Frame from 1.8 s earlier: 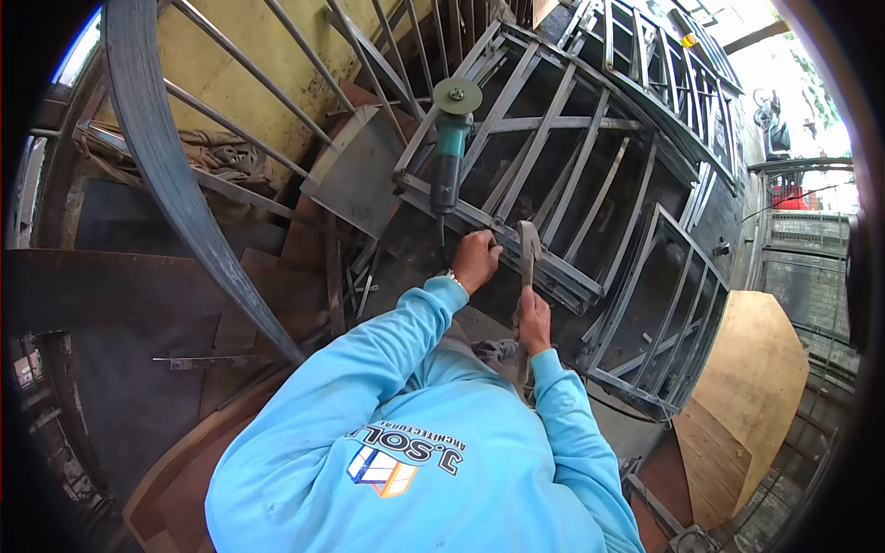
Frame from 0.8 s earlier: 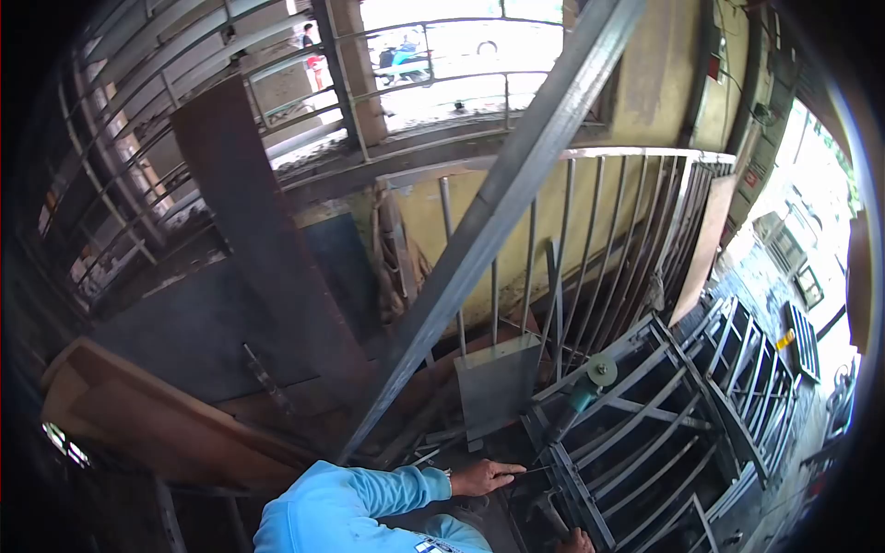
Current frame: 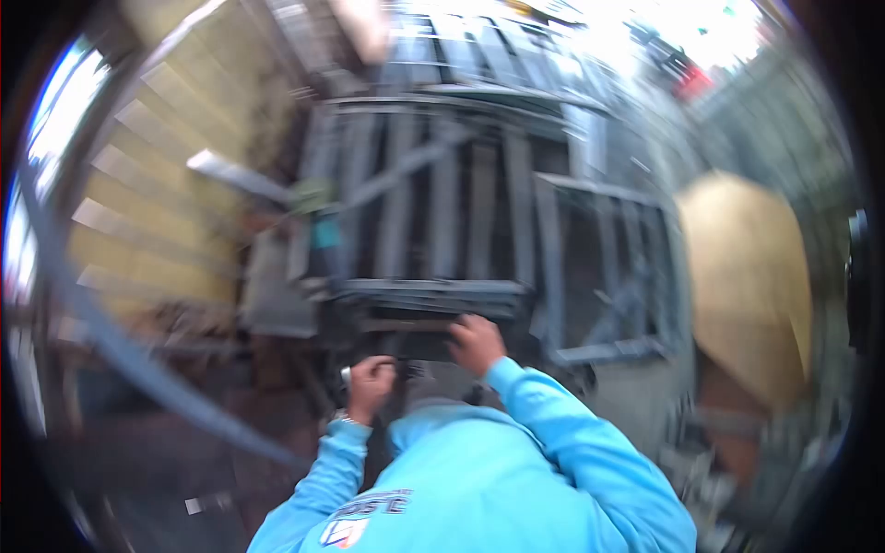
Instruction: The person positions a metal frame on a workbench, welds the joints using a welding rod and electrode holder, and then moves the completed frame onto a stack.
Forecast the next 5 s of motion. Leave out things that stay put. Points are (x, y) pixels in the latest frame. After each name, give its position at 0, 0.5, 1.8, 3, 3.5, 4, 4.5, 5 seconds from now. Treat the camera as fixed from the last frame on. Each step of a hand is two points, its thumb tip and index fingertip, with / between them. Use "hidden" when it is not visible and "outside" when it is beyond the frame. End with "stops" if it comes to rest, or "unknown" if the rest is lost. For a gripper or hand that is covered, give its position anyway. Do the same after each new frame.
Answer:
wooden-handled hammer: (412, 326) (465, 316) (465, 316) (465, 316) (465, 316) hidden hidden hidden
thin welding filler rod: (437, 320) (513, 292) (651, 217) (661, 216) stops
black electrode holder with electrode: hidden hidden (792, 339) (704, 259) stops
left hand: (388, 365)/(392, 357) (503, 314)/(504, 306) (643, 222)/(643, 216) (658, 225)/(655, 222) stops
right hand: (451, 344)/(453, 329) (696, 364)/(693, 365) (790, 339)/(787, 342) (691, 263)/(701, 265) stops

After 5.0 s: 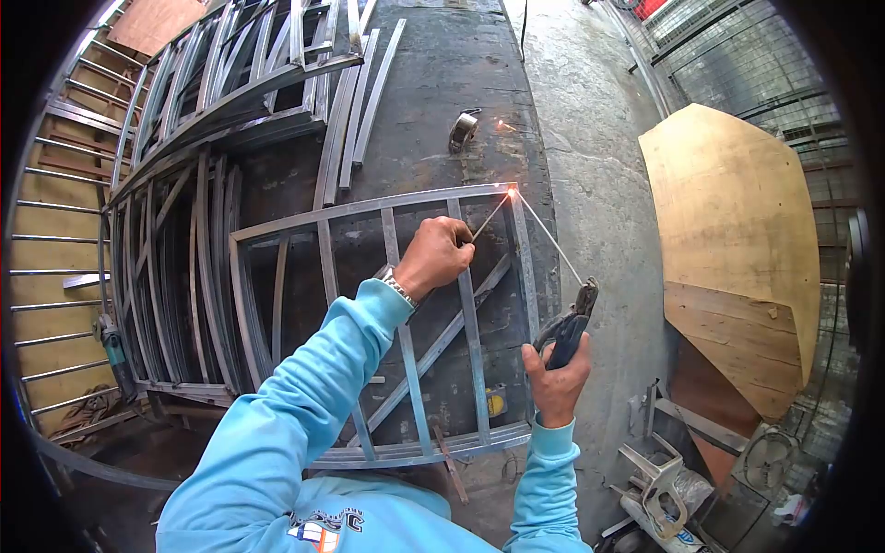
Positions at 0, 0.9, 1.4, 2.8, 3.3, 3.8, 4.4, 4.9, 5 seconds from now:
thin welding filler rod: (485, 223) (485, 222) (485, 222) (478, 216) (480, 205) (489, 209) (495, 211) stops
black electrode holder with electrode: (570, 332) (574, 337) (568, 332) (578, 337) (580, 335) (582, 319) (572, 309) stops
left hand: (469, 247)/(468, 242) (470, 247)/(469, 241) (468, 248)/(467, 242) (456, 242)/(456, 228) (465, 217)/(465, 209) (477, 223)/(476, 216) (485, 229)/(480, 227) stops
right hand: (524, 343)/(557, 341) (524, 344)/(557, 342) (519, 345)/(555, 346) (531, 348)/(563, 345) (534, 345)/(566, 347) (536, 332)/(570, 334) (528, 325)/(561, 326) stops

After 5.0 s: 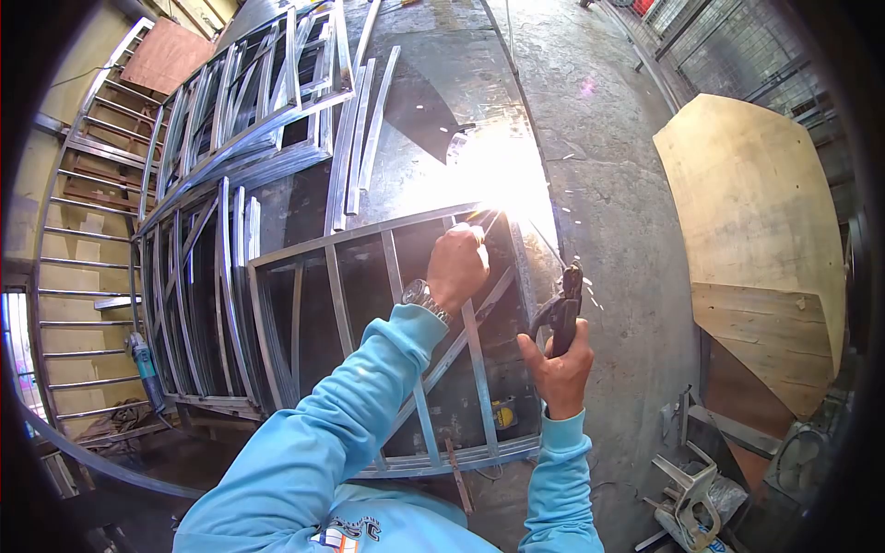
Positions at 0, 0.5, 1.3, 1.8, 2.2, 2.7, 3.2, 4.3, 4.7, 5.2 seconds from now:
left hand: (481, 246)/(477, 248) (484, 246)/(476, 247) (481, 246)/(476, 247) (481, 244)/(475, 248) (479, 245)/(476, 246) (474, 240)/(468, 242) (469, 245)/(466, 242) (467, 234)/(464, 237) (466, 233)/(465, 236) (463, 241)/(463, 238)

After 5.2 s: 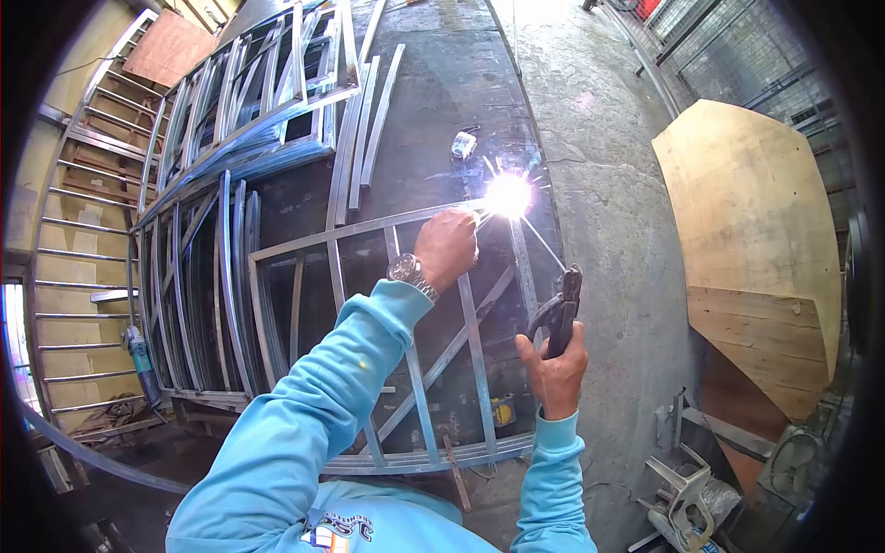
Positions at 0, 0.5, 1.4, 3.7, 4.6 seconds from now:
thin welding filler rod: (483, 220) (483, 220) (321, 373) hidden (263, 464)
black electrode holder with electrode: (561, 318) (576, 326) (653, 423) (340, 552) outside
left hand: (465, 238)/(465, 235) (470, 229)/(465, 231) (312, 399)/(314, 396) unknown
right hand: (516, 335)/(552, 336) (529, 338)/(562, 340) (626, 424)/(643, 411) outside/(344, 552) outside

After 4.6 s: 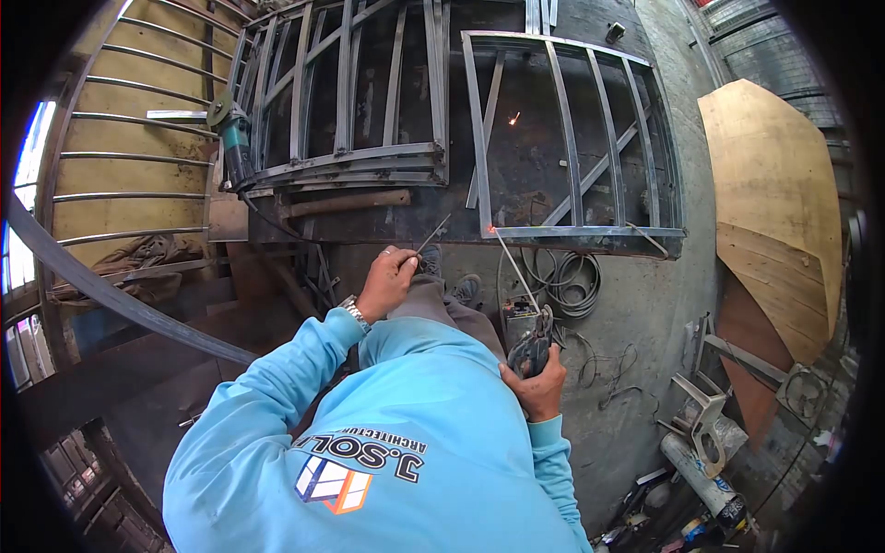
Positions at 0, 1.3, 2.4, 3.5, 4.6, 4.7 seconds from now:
black electrode holder with electrode: (534, 347) (538, 347) (553, 343) (529, 348) stops
right hand: (500, 362)/(535, 351) (505, 362)/(539, 348) (525, 359)/(537, 352) (498, 363)/(530, 347) stops

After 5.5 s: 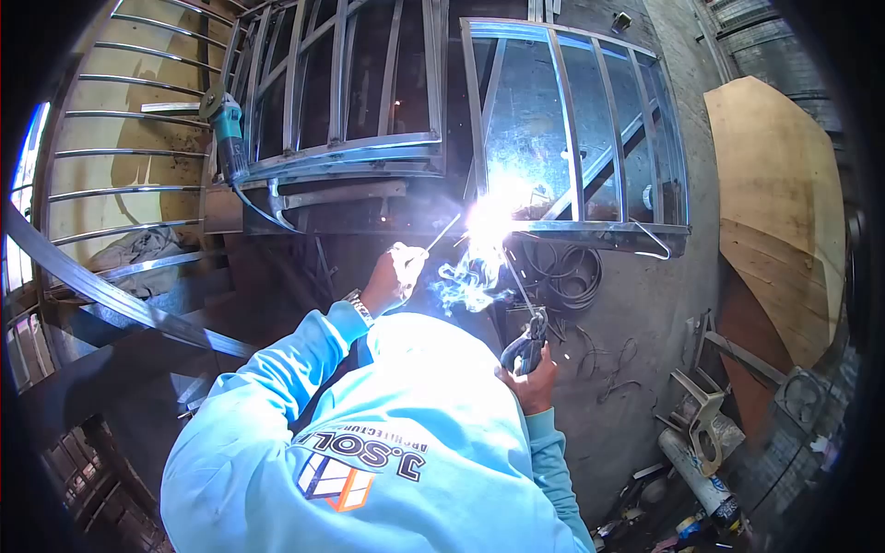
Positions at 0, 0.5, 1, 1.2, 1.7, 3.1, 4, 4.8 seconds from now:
thin welding filler rod: (440, 236) (438, 238) (436, 241) (436, 240) (429, 247) (425, 243) (430, 207) (421, 66)
black electrode holder with electrode: (527, 346) (533, 354) (527, 351) (526, 351) (526, 351) (528, 351) (567, 327) (551, 39)
left hand: (420, 259)/(424, 256) (419, 263)/(423, 257) (418, 264)/(420, 257) (417, 262)/(420, 257) (418, 264)/(421, 258) (409, 264)/(412, 259) (414, 237)/(416, 225) (427, 71)/(426, 69)
right hand: (492, 364)/(524, 346) (493, 364)/(529, 347) (492, 369)/(526, 350) (491, 368)/(525, 350) (492, 367)/(522, 353) (492, 365)/(525, 348) (526, 340)/(561, 322) (505, 65)/(547, 44)

